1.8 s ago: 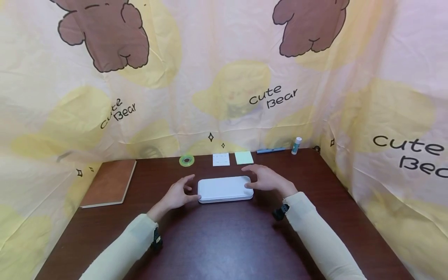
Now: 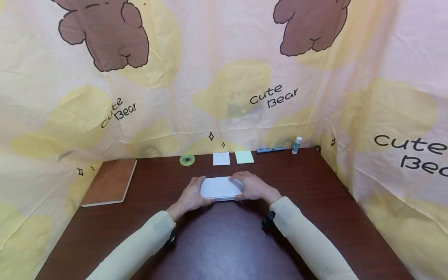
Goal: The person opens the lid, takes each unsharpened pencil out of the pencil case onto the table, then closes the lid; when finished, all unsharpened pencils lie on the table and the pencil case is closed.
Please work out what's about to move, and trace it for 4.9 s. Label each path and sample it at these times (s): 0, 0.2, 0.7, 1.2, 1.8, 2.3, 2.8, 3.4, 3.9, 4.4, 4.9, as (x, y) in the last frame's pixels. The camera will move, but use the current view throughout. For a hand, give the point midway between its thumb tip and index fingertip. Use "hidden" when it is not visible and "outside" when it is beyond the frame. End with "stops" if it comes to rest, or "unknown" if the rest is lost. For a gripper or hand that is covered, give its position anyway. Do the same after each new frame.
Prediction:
white pencil case with hinged lid: (224, 188) (224, 188) (224, 188) (224, 188) (224, 187) (225, 188) (226, 187) (226, 185) (226, 182) stops
left hand: (213, 188) (213, 188) (213, 188) (213, 188) (212, 188) (206, 187) (204, 194) (208, 189) (208, 186) stops
right hand: (235, 189) (235, 189) (235, 188) (236, 188) (235, 187) (237, 183) (237, 178) (241, 171) (251, 166) (247, 180) (245, 183)

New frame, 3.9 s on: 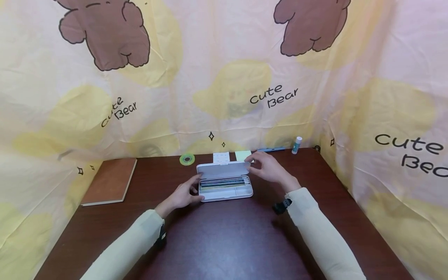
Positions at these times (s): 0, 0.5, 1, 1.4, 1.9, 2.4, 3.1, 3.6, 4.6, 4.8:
black pencil with white eraser: hidden hidden hidden hidden (221, 183) (221, 183) (234, 177) (258, 172) (275, 177) (275, 177)
right hand: (251, 166) (246, 180) (244, 183) (243, 182) (243, 184) (244, 186) (257, 177) (277, 171) (294, 177) (293, 176)

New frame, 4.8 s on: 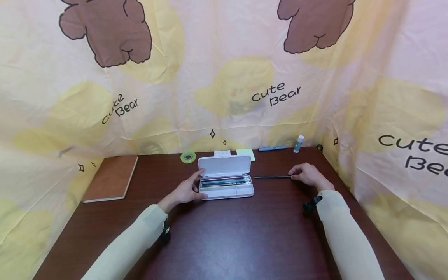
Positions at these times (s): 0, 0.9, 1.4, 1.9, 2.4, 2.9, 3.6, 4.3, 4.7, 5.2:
dark blue pencil with white lettering: hidden hidden hidden hidden (224, 184) (224, 184) (234, 180) (265, 175) (276, 177) (279, 181)
right hand: (295, 176) (272, 174) (256, 180) (247, 184) (246, 185) (246, 186) (257, 178) (283, 174) (295, 177) (298, 181)

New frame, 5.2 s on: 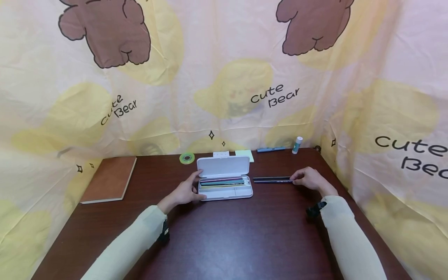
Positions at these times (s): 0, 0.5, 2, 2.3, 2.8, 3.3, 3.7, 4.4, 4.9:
dark blue pencil with white lettering: (277, 182) (276, 182) (287, 182) stops
pale yellow pencil: hidden hidden hidden (223, 186) (223, 185) (224, 186) (224, 185) (241, 180) (258, 177)
right hand: (297, 182) (294, 180) (251, 182) (248, 186) (246, 187) (246, 187) (247, 185) (262, 178) (280, 175)

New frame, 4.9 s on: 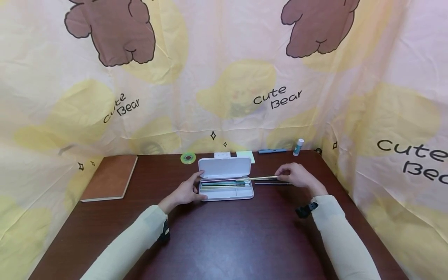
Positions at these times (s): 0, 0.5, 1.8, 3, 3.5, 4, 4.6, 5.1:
pale yellow pencil: (260, 178) (276, 179) (278, 186) (273, 186) stops
right hand: (281, 177) (296, 179) (297, 185) (260, 180) (249, 184) (247, 187) stops

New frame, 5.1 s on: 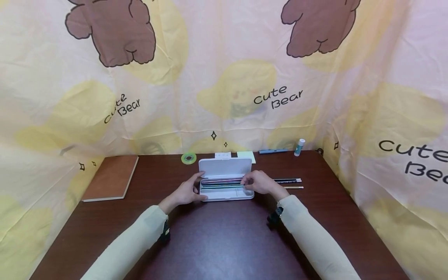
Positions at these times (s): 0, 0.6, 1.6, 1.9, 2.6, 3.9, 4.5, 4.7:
teal pencil: (225, 186) (236, 184) (270, 185) (276, 186) (277, 190) stops
right hand: (247, 187) (259, 183) (293, 185) (297, 187) (298, 187) (269, 180) (251, 185) (249, 186)

